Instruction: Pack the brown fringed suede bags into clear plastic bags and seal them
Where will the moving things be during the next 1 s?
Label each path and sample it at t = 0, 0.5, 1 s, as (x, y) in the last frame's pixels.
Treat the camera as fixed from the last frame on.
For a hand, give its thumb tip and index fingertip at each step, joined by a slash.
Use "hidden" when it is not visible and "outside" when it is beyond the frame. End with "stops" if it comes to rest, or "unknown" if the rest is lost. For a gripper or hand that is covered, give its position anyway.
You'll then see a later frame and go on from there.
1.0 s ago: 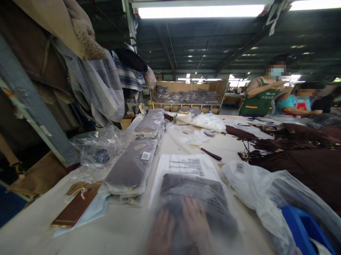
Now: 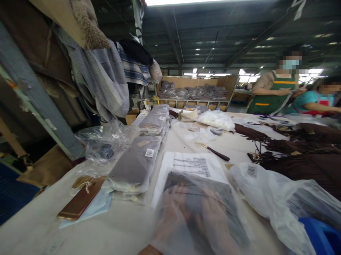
right hand: (200, 208)/(198, 199) (200, 205)/(195, 195) (199, 203)/(201, 191)

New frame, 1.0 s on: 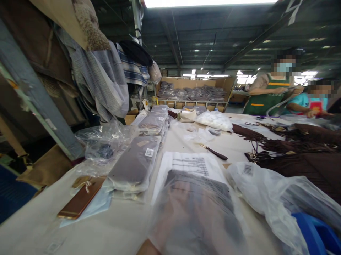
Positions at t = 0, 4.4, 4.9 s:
clear plastic bag: (196, 212) (195, 232) (197, 234)
brown fringed suede bag: (197, 205) (192, 225) (194, 228)
left hand: (192, 205)/(189, 185) (196, 253)/(205, 232) (197, 252)/(207, 232)
right hand: (198, 202)/(200, 191) outside unknown

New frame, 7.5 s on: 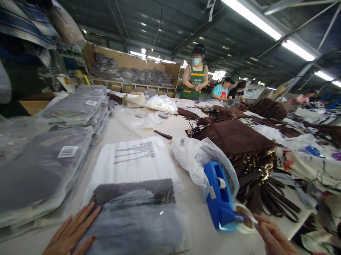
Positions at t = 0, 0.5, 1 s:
clear plastic bag: (137, 218) (133, 224) (125, 212)
brown fringed suede bag: (135, 215) (133, 221) (124, 210)
strip of clear tape: (247, 217) (184, 221) (106, 226)
left hand: (88, 234)/(97, 212) (91, 236)/(99, 210) (97, 242)/(89, 207)

